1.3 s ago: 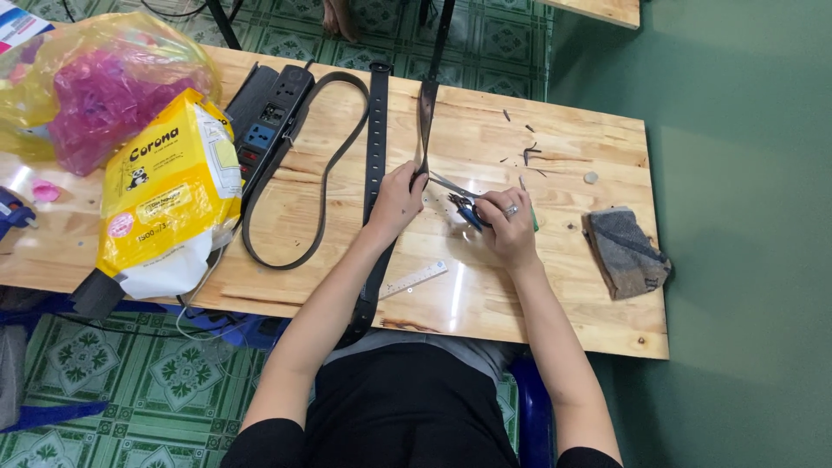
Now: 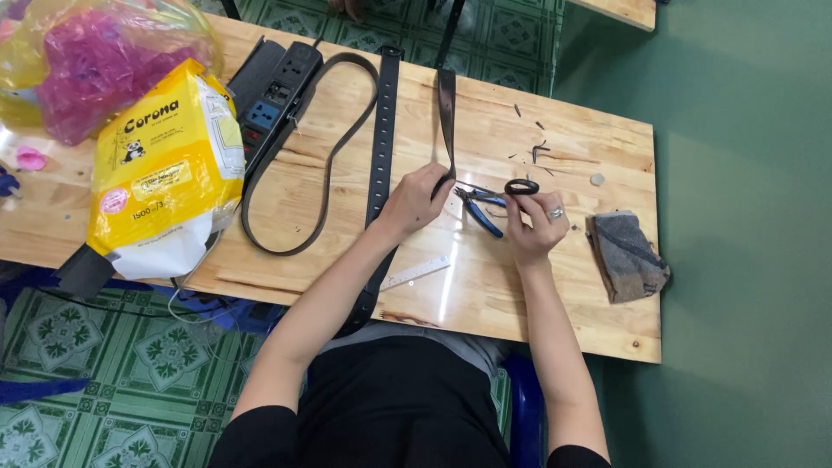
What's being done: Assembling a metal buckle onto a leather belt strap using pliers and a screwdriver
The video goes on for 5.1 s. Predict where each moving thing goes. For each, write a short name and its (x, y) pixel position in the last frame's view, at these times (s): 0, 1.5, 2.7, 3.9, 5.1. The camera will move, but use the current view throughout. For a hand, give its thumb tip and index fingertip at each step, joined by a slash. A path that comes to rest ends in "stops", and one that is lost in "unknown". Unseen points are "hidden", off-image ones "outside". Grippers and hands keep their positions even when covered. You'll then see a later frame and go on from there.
black leather belt with metal buckle: (447, 130) (440, 127) (448, 128) (431, 133) (294, 268)
black-handled scissors: (501, 194) (489, 190) (500, 191) (576, 172) (577, 182)
left hand: (454, 182)/(449, 181) (446, 171)/(444, 176) (447, 182)/(452, 172) (430, 156)/(428, 144) unknown
right hand: (504, 190)/(512, 194) (490, 191)/(484, 194) (498, 190)/(500, 190) (569, 183)/(579, 187) (474, 198)/(477, 195)

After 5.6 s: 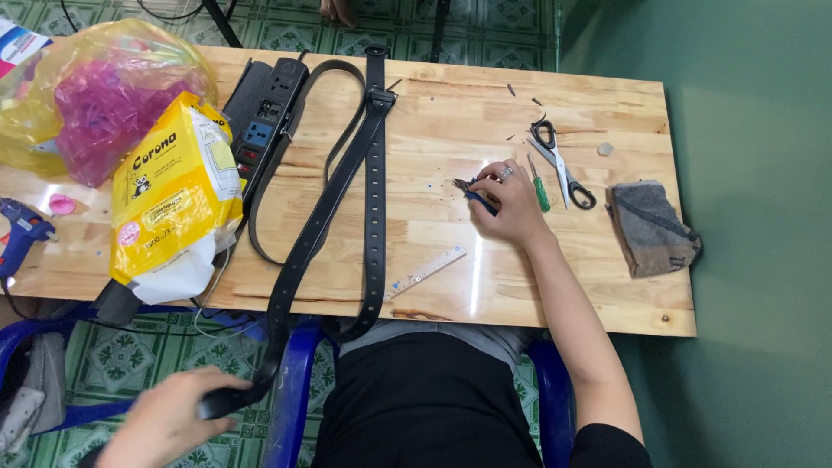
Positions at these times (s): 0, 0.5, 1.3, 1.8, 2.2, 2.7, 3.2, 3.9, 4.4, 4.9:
black leather belt with metal buckle: (281, 299) (289, 269) (276, 287) (328, 250) (353, 241) (378, 249) (366, 264) stops
small green-handled screwdriver: (538, 186) (538, 186) (538, 186) (538, 186) (538, 174) (539, 160) (512, 156) (436, 177) (436, 170) (431, 167)
left hand: (231, 426)/(251, 385) (264, 397)/(276, 367) (271, 341)/(263, 330) (353, 206)/(333, 171) (414, 123)/(400, 108) (475, 151)/(474, 157) (442, 177)/(441, 176) (434, 177)/(431, 168) stops
right hand: (474, 199)/(471, 192) (471, 197)/(474, 190) (521, 172)/(523, 168) (554, 179)/(559, 173) (536, 179)/(540, 176) (511, 183)/(505, 172) (494, 164)/(492, 157) (451, 186)/(447, 180) stops

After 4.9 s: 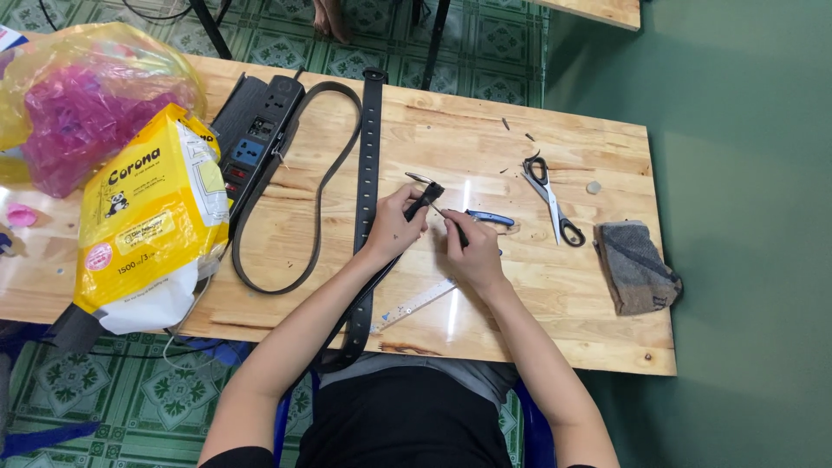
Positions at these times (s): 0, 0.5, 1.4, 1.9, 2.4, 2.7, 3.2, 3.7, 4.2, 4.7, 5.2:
right hand: (449, 220)/(442, 214) (444, 226)/(437, 219) (447, 225)/(453, 202) (451, 224)/(461, 199) stops

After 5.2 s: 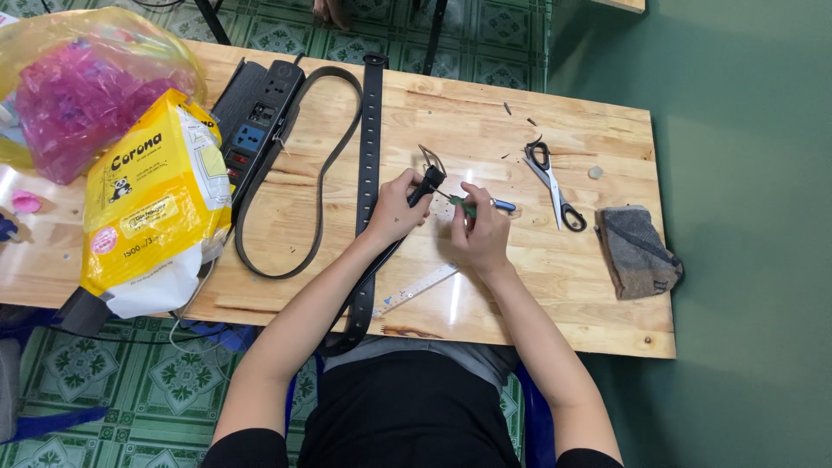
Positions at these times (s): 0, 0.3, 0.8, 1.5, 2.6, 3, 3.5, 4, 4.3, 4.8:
left hand: (429, 198)/(429, 189) (430, 198)/(429, 189) (430, 199)/(429, 189) (430, 196)/(428, 188) (422, 180)/(413, 172) (425, 185)/(426, 176) (433, 188)/(437, 182) (434, 190)/(430, 185) (439, 196)/(440, 189) (436, 202)/(443, 193)
right hand: (460, 207)/(463, 186) (459, 205)/(462, 187) (457, 208)/(463, 185) (461, 211)/(461, 187) (479, 205)/(479, 201) (470, 206)/(475, 205) (454, 205)/(454, 206) (446, 208)/(445, 208) stops

